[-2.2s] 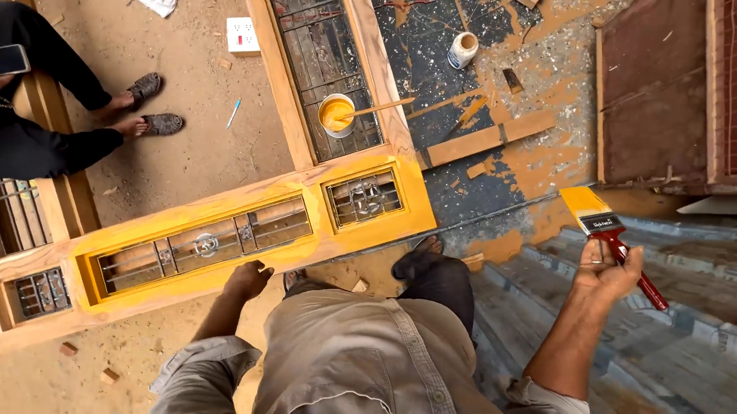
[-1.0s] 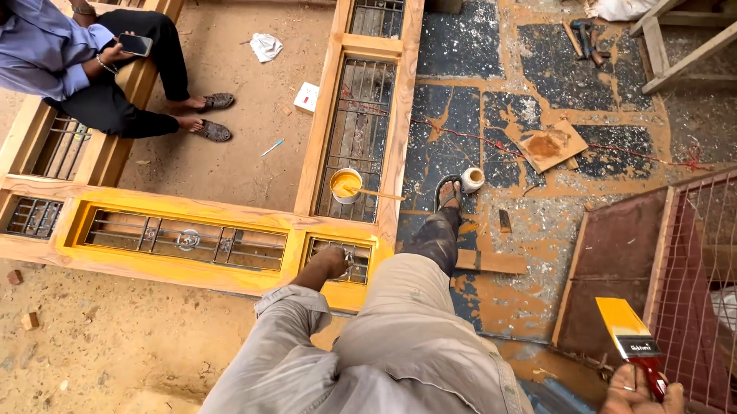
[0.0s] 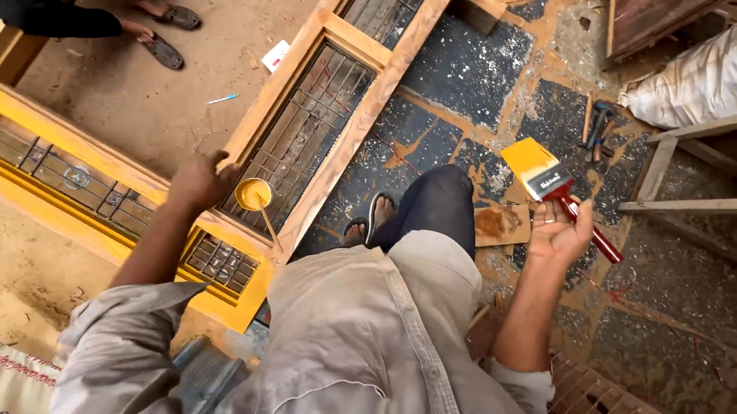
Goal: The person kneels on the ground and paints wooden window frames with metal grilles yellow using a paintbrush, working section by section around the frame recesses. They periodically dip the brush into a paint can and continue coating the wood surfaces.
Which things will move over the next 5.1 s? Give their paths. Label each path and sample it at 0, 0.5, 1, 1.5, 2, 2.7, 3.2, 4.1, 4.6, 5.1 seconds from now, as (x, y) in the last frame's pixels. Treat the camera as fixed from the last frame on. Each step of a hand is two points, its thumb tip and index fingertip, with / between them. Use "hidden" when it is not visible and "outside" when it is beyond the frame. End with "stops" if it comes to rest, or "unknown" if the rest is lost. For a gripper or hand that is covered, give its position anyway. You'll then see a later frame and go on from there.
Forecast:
paintbrush with red handle: (555, 192) (541, 33) outside (422, 46) (421, 5) (403, 61) (395, 74) (332, 141) (306, 155) (337, 154)
long wooden stirring stick: (268, 224) (268, 224) (268, 224) (268, 224) (268, 224) (268, 224) (268, 224) (268, 224) (268, 224) (283, 233)
left hand: (236, 169)/(225, 157) (361, 195)/(350, 208) (427, 235)/(418, 249) (436, 251)/(437, 273) (485, 210)/(486, 224) (522, 223)/(528, 231) (522, 226)/(534, 225) (424, 300)/(426, 313) (310, 209)/(321, 210) (273, 205)/(282, 203)
right hand: (589, 202)/(574, 197) (573, 20)/(559, 27) outside (430, 16)/(422, 28) outside (399, 38)/(398, 46) (393, 52)/(391, 62) (333, 125)/(335, 126) (309, 145)/(310, 143) (339, 145)/(342, 143)

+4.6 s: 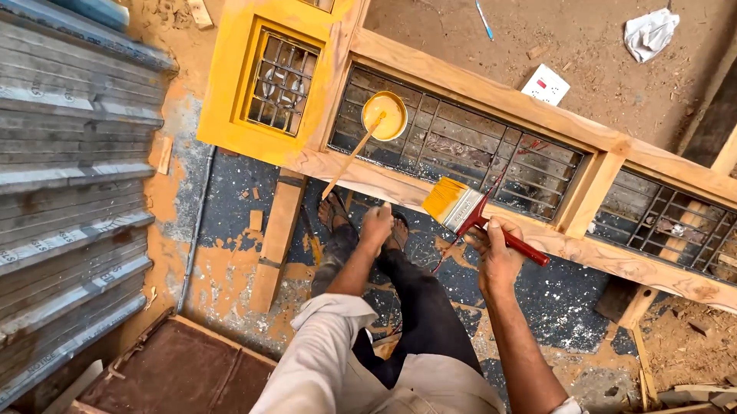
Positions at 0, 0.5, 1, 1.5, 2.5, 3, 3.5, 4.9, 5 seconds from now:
paintbrush with red handle: (476, 217) (468, 231) (470, 196) (205, 267) outside outside outside outside outside
white can of yellow paint: (385, 116) (381, 114) (358, 148) (154, 269) outside outside outside outside outside
long wooden stirring stick: (354, 155) (344, 161) (293, 192) (32, 383) outside outside outside hidden hidden
left hand: (388, 204)/(389, 216) (374, 134)/(378, 143) (343, 173)/(341, 177) (154, 293)/(165, 284) outside outside outside outside outside
right hand: (493, 223)/(493, 220) (484, 236)/(484, 236) (491, 203)/(491, 199) (207, 263)/(217, 243) outside outside outside outside outside

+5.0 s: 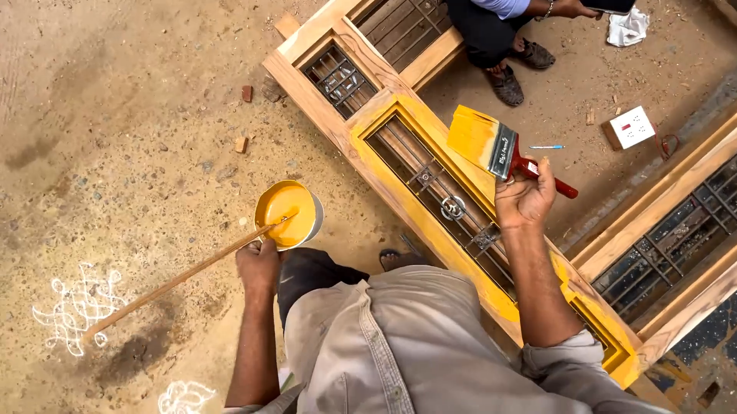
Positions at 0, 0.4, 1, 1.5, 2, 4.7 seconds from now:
paintbrush with red handle: (510, 155) (455, 156) (402, 134) (372, 144) (351, 110) (344, 62)
white can of yellow paint: (289, 215) (285, 80) (378, 10) (393, 23) (388, 27) (388, 27)
long wooden stirring stick: (188, 275) (174, 44) outside outside outside outside
left hand: (272, 246)/(278, 258) (263, 94)/(263, 105) (361, 11)/(356, 17) (381, 20)/(379, 22) (352, 12)/(349, 11) unknown
right hand: (544, 168)/(529, 168) (480, 168)/(474, 162) (417, 144)/(415, 142) (382, 151)/(383, 149) (352, 118)/(354, 118) (343, 66)/(348, 68)

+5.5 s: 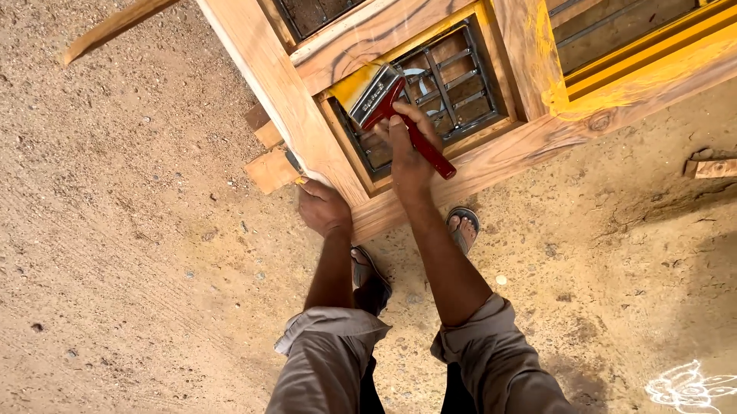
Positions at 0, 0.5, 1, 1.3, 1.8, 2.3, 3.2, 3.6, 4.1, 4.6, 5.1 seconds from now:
paintbrush with red handle: (385, 107) (379, 102) (410, 96) (403, 104) (361, 161) (414, 160) (518, 115) (452, 125) (479, 125) (448, 136) (524, 116)
right hand: (403, 113)/(402, 100) (397, 113)/(396, 102) (418, 120)/(416, 110) (422, 116)/(421, 105) (363, 168)/(362, 163) (424, 164)/(423, 163) (500, 124)/(501, 119) (449, 124)/(454, 113) (465, 124)/(471, 110) (434, 141)/(438, 126) (496, 125)/(499, 116)

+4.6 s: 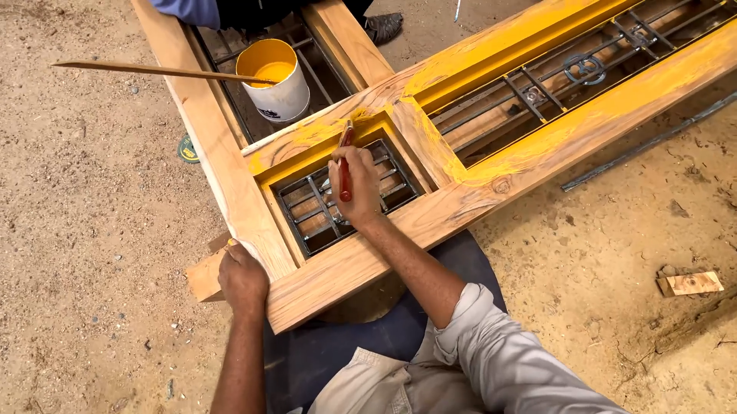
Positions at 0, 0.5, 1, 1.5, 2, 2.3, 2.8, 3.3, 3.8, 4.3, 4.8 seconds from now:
paintbrush with red handle: (346, 159) (401, 135) (294, 177) (270, 14) (259, 25) (278, 2) (295, 0) (346, 17) (424, 68) (392, 129) (369, 173)
right hand: (333, 161)/(336, 151) (384, 148)/(383, 139) (304, 186)/(299, 176) (270, 4)/outside (251, 14)/(257, 4) outside outside (383, 9)/(376, 16) (424, 29)/(430, 30) (381, 130)/(388, 118) (369, 184)/(375, 170)

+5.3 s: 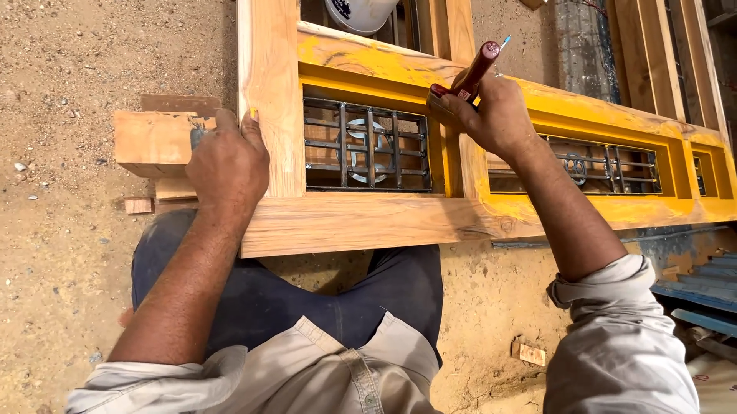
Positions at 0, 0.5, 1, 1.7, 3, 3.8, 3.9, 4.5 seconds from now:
paintbrush with red handle: (458, 92) (445, 88) (430, 108) (429, 100) (462, 114) (453, 126) (443, 126) (442, 124)
right hand: (445, 102)/(460, 91) (431, 99)/(437, 88) (422, 121)/(431, 108) (420, 119)/(425, 101) (447, 115)/(458, 98) (440, 120)/(454, 112) (436, 124)/(448, 116) (431, 129)/(445, 119)

